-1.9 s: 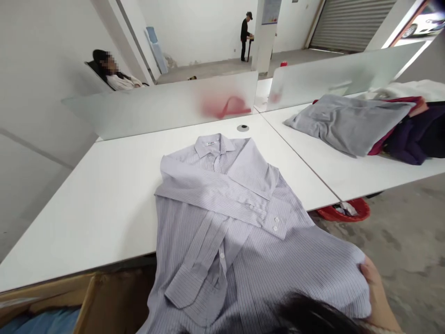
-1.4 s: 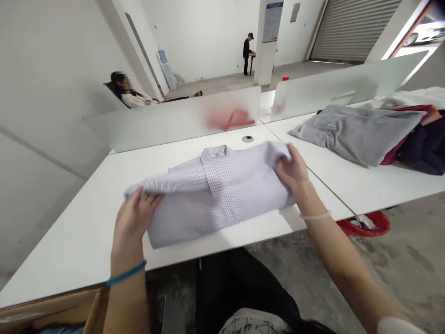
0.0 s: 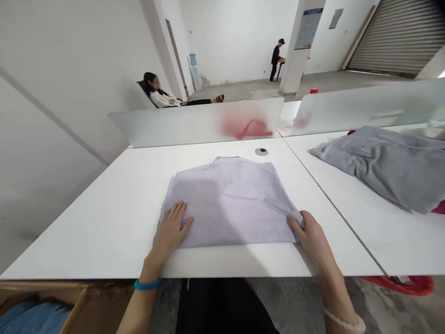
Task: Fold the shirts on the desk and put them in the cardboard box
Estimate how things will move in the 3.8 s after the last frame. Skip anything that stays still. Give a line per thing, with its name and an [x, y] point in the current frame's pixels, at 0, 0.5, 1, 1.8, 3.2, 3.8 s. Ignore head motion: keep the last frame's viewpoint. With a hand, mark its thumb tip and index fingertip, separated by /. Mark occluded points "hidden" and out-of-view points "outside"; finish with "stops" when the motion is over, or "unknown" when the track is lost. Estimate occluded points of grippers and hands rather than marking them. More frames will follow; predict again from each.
lavender striped shirt: [228, 204] [244, 228] [237, 224] [199, 227] hidden outside
left hand: [191, 219]/[186, 204] [242, 218]/[240, 205] [231, 216]/[236, 208] [168, 250]/[161, 245] unknown
right hand: [289, 216]/[296, 224] [321, 243]/[310, 237] unknown

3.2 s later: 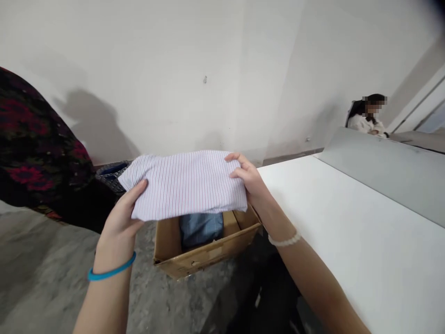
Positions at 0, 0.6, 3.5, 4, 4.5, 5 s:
lavender striped shirt: [188, 186] [203, 208] stops
left hand: [148, 179]/[154, 174] [175, 242]/[175, 234] outside unknown
right hand: [232, 175]/[224, 160] [225, 212]/[222, 212] unknown

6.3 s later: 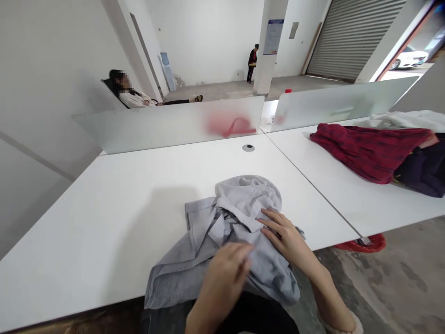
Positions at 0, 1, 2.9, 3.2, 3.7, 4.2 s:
gray button-up shirt: [229, 237] [217, 238] [203, 203] [213, 209] [213, 207] [217, 215]
left hand: [249, 262]/[253, 248] [119, 262]/[113, 251] unknown
right hand: [263, 229]/[255, 219] [276, 172]/[280, 178] [227, 102]/[232, 92] [244, 186]/[239, 174] [238, 171]/[235, 167] [247, 186]/[245, 176]

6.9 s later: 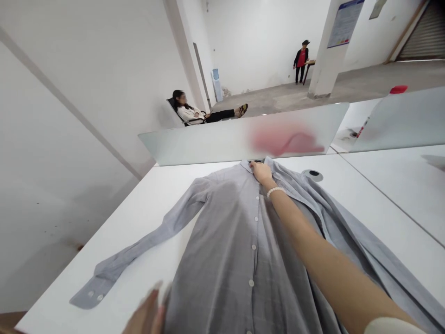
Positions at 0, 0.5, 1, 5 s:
gray button-up shirt: [247, 246] [245, 251] [247, 255] [248, 307]
right hand: [254, 168]/[250, 166] [253, 166]/[253, 163] [270, 182]/[270, 179] unknown

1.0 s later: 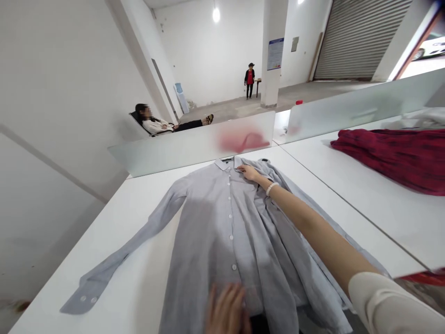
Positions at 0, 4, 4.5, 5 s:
gray button-up shirt: [229, 237] [228, 250] [229, 244] [229, 239]

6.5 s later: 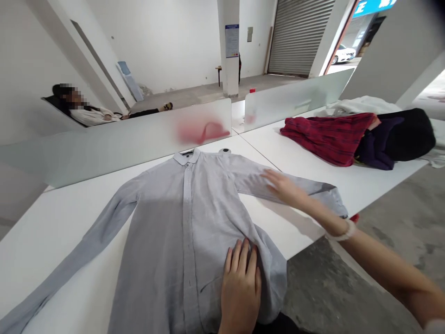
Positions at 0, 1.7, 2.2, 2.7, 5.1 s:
gray button-up shirt: [189, 234] [197, 229] [198, 243] hidden [205, 230]
right hand: [268, 184]/[260, 176] [179, 172]/[181, 168] [197, 185]/[195, 180] unknown

